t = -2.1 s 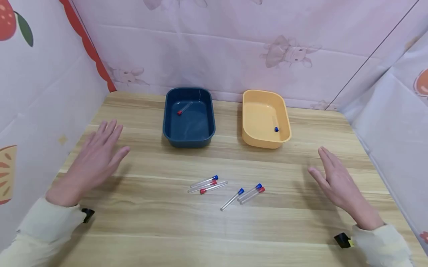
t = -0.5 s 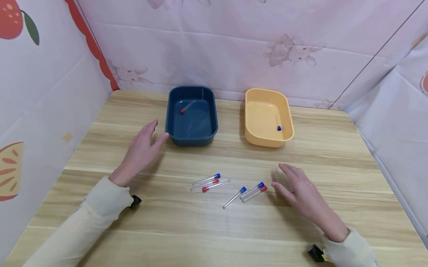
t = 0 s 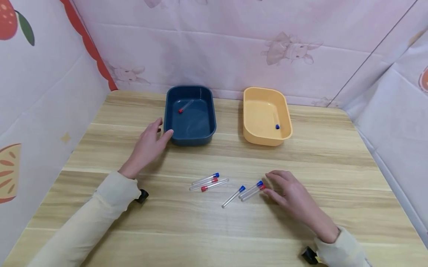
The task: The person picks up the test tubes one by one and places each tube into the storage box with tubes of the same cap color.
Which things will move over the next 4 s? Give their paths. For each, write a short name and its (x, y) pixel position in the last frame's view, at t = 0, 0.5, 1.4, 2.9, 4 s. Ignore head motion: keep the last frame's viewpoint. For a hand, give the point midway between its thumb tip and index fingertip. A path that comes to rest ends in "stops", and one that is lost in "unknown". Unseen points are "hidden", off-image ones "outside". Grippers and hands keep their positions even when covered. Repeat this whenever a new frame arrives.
red-capped test tube: (253, 194) (253, 194) (254, 196) (264, 195) (271, 194)
left hand: (164, 123) (167, 124) (170, 127) (174, 140) (177, 143)
right hand: (262, 183) (259, 188) (258, 193) (268, 195) (277, 198)

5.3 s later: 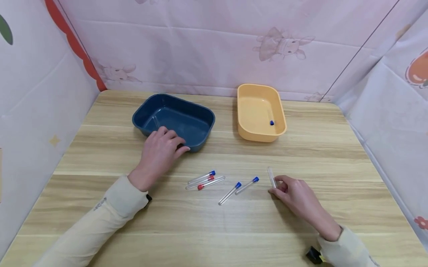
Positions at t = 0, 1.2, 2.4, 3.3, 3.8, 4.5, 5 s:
dark blue storage box: (173, 122) (166, 127) stops
red-capped test tube: (273, 180) (273, 180) (274, 179) (264, 158) (247, 141) (212, 121) (191, 115)
left hand: (184, 146) (167, 130) (134, 130) unknown
right hand: (269, 184) (267, 181) (268, 179) (259, 162) (241, 144) (206, 122) (186, 115)

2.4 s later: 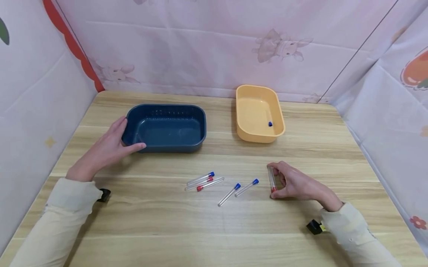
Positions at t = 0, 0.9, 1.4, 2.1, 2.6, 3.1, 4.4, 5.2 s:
red-capped test tube: (272, 180) (263, 159) (246, 143) (211, 123) (190, 117) (174, 115) (163, 129) (164, 130)
right hand: (266, 180) (257, 163) (240, 146) (204, 124) (185, 116) (168, 114) (158, 128) (160, 126)

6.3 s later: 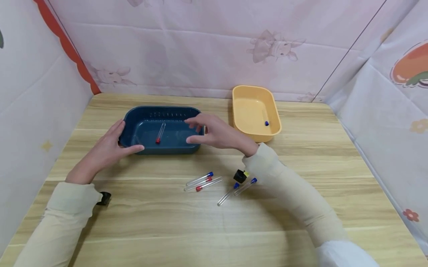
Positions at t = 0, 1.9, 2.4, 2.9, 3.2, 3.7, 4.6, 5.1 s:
red-capped test tube: (209, 184) (209, 184) (210, 187) (220, 181) (225, 177) (228, 170) (224, 167) (226, 166)
right hand: (184, 132) (213, 182) (214, 184) (224, 179) (229, 176) (231, 173) (223, 168) (220, 166)

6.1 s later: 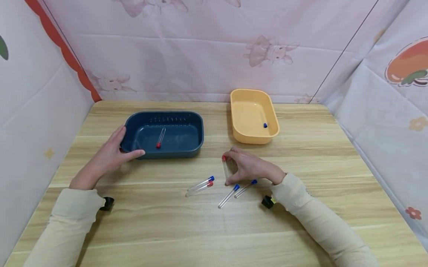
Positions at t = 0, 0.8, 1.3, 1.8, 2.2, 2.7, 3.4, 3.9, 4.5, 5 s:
red-capped test tube: (225, 169) (216, 156) (205, 140) (194, 129) (186, 126) (178, 125) (171, 130) (169, 131) (168, 136) (168, 136)
right hand: (221, 170) (212, 156) (202, 141) (191, 131) (183, 127) (173, 128) (167, 130) (165, 132) (164, 130) (168, 122)

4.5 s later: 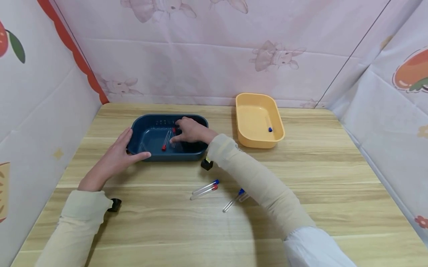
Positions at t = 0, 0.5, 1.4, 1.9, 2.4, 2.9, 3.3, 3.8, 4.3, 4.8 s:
red-capped test tube: (204, 193) (204, 193) (204, 193) (204, 193) (204, 193) (204, 193) (204, 193) (206, 197) (211, 196) (219, 191)
right hand: (170, 132) (174, 124) (204, 153) (213, 167) (214, 182) (211, 191) (210, 192) (211, 194) (215, 193) (223, 188)

